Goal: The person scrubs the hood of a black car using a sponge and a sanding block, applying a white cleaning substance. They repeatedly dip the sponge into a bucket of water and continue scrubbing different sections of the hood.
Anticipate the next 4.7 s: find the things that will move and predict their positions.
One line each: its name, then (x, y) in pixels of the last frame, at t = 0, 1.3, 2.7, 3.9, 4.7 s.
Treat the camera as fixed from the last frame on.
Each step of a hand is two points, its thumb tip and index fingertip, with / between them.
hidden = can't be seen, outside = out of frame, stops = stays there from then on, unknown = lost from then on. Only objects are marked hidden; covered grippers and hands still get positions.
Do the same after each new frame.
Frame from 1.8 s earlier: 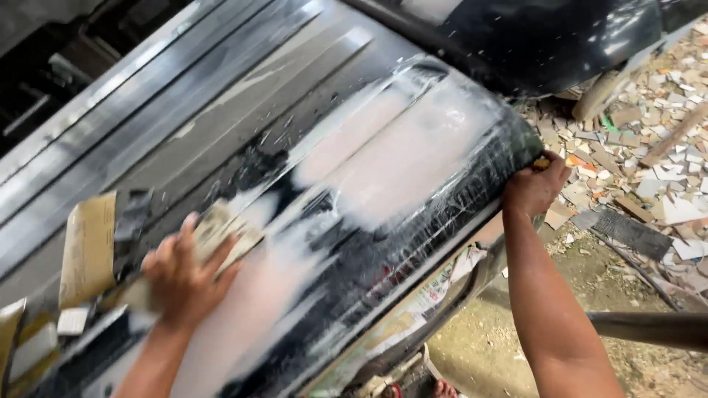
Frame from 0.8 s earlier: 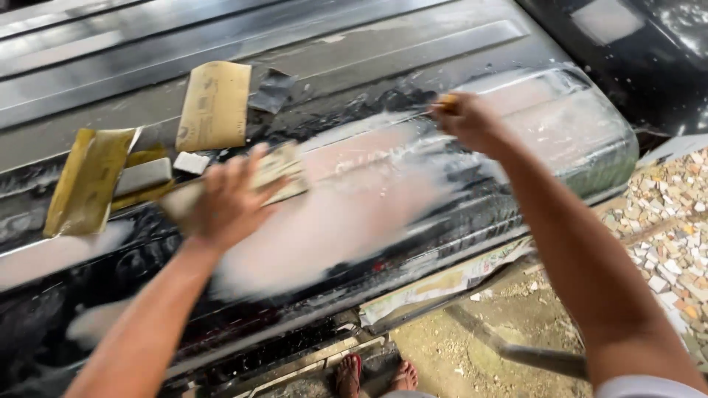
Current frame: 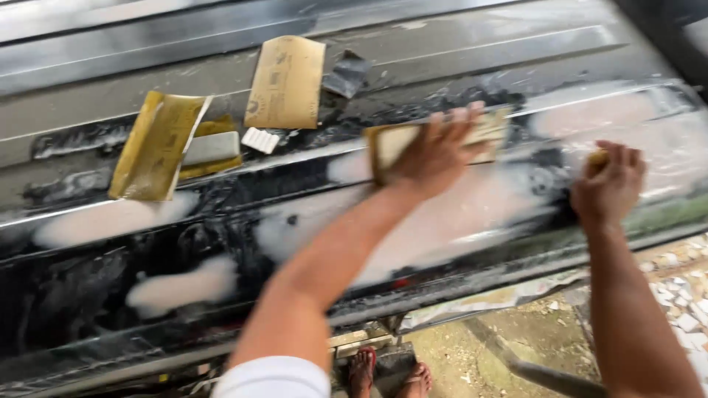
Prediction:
long cream sanding block with sandpaper: (436, 144) (465, 129) (364, 213) (448, 189) (299, 220)
left hand: (459, 150)/(487, 143) (494, 153)/(516, 135) (407, 262)/(417, 203) (496, 218)/(497, 178) (325, 255)/(334, 215)

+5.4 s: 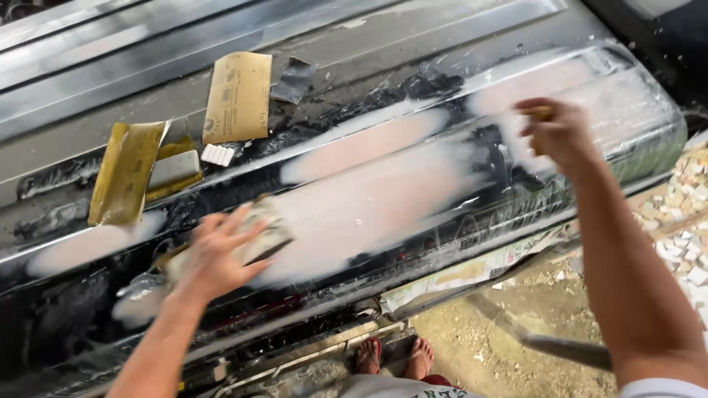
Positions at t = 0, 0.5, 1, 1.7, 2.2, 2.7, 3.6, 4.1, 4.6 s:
long cream sanding block with sandpaper: (228, 247) (265, 230) (379, 183) (513, 142) (575, 130) (484, 159) (527, 142) (569, 137) (596, 150)
yellow sponge: (539, 119) (506, 97) (682, 136) (654, 189) stops
left hand: (269, 263)/(266, 226) (304, 253)/(304, 215) (414, 204)/(418, 167) (547, 164)/(546, 126) (623, 150)/(608, 114) (515, 177)/(512, 139) (560, 166)/(568, 129) (609, 167)/(622, 126) (638, 184)/(648, 145)
right hand: (534, 121)/(521, 104) (487, 90)/(483, 114) (672, 134)/(683, 128) (651, 187)/(654, 190) (655, 188)/(660, 191) (655, 187)/(659, 190) (644, 188)/(656, 191) (652, 189)/(661, 190) (649, 188)/(661, 189)

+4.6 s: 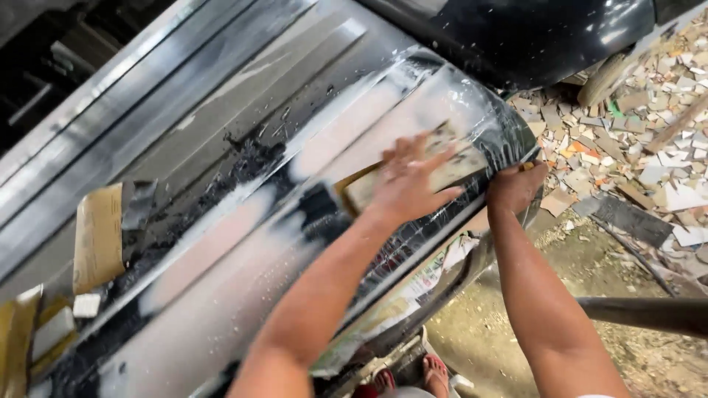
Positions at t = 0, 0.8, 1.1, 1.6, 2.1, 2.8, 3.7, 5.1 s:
long cream sanding block with sandpaper: (410, 174) (285, 271) (432, 169) (441, 178) (379, 172) (413, 120) (308, 229) (428, 112)
left hand: (460, 195)/(456, 151) (323, 264)/(304, 231) (481, 182)/(476, 140) (488, 192)/(485, 150) (448, 172)/(433, 132) (466, 128)/(455, 91) (353, 223)/(338, 186) (481, 114)/(469, 75)

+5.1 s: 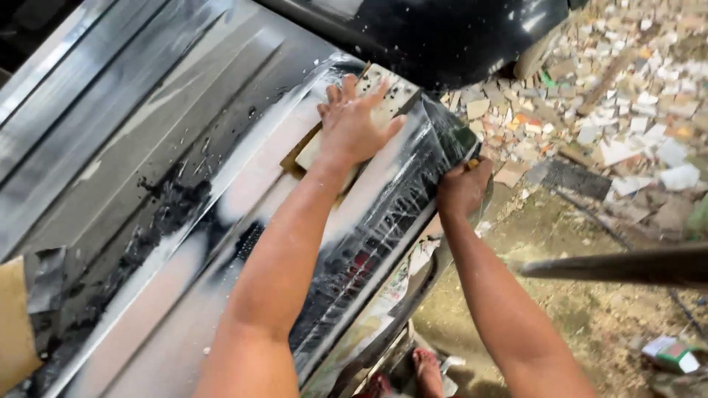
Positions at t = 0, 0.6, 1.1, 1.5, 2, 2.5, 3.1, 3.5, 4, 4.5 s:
long cream sanding block with sandpaper: (352, 129) (375, 131) (363, 155) (280, 262) (295, 263) (333, 211) (223, 316) (261, 280) (242, 289) (240, 290)
left hand: (406, 124)/(386, 84) (430, 132)/(414, 88) (423, 156)/(407, 112) (328, 242)/(301, 205) (345, 245)/(318, 203) (394, 207)/(374, 162) (280, 305)/(260, 262) (303, 289)/(290, 241) (284, 291)/(263, 248) (288, 297)/(268, 256)
right hand: (463, 170)/(473, 165) (466, 168)/(476, 165) (463, 168)/(472, 165) (462, 168)/(473, 162) (459, 169)/(471, 163) (461, 166)/(473, 162) (472, 220)/(483, 191) (461, 205)/(474, 172) (473, 230)/(474, 183) (474, 226)/(475, 181)

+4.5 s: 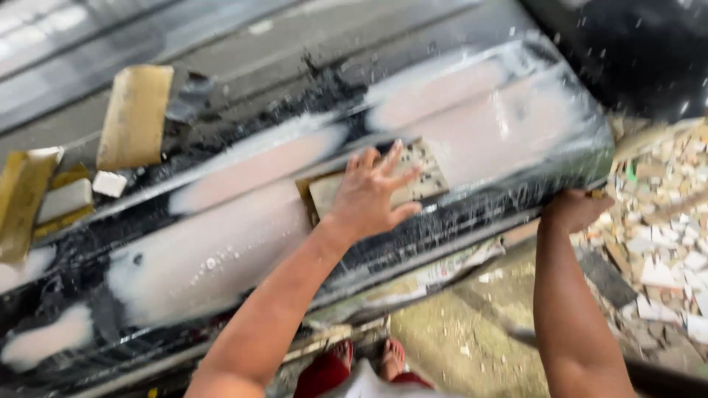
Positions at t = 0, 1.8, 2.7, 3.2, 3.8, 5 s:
long cream sanding block with sandpaper: (372, 185) (287, 227) (243, 239) (220, 249) (302, 212) (368, 200)
yellow sponge: (595, 193) (643, 189) (350, 122) (597, 192) (569, 207) (572, 194)
left hand: (409, 211)/(409, 170) (331, 245)/(331, 204) (292, 249)/(291, 213) (278, 256)/(273, 213) (354, 223)/(350, 185) (408, 229)/(421, 187)
right hand: (564, 245)/(584, 209) (614, 198)/(626, 186) (329, 120)/(344, 145) (564, 179)/(585, 188) (559, 198)/(575, 202) (580, 200)/(567, 202)

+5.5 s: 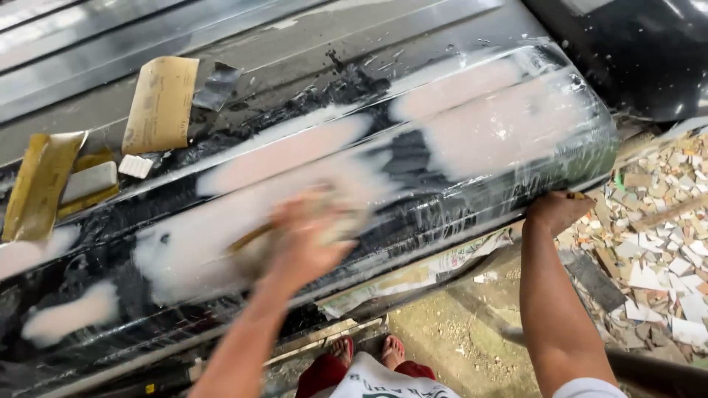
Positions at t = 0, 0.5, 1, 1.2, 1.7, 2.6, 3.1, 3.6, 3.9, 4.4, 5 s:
long cream sanding block with sandpaper: (297, 229) (133, 300) (139, 312) (309, 259) (315, 264) (125, 337) (171, 304) outside outside outside outside
yellow sponge: (575, 197) (581, 189) (583, 190) (581, 190) (585, 192) hidden hidden hidden (216, 224) (234, 219) (295, 206)
left hand: (339, 236)/(339, 204) (186, 281)/(164, 255) (191, 299)/(152, 276) (343, 264)/(323, 239) (326, 253)/(337, 248) (187, 330)/(167, 302) (214, 301)/(191, 284) outside outside (54, 344)/(26, 294) (206, 270)/(201, 224)
right hand: (553, 233)/(561, 212) (549, 221)/(571, 211) (553, 209)/(574, 196) (559, 221)/(576, 215) (555, 225)/(570, 221) (544, 204)/(566, 203) unknown

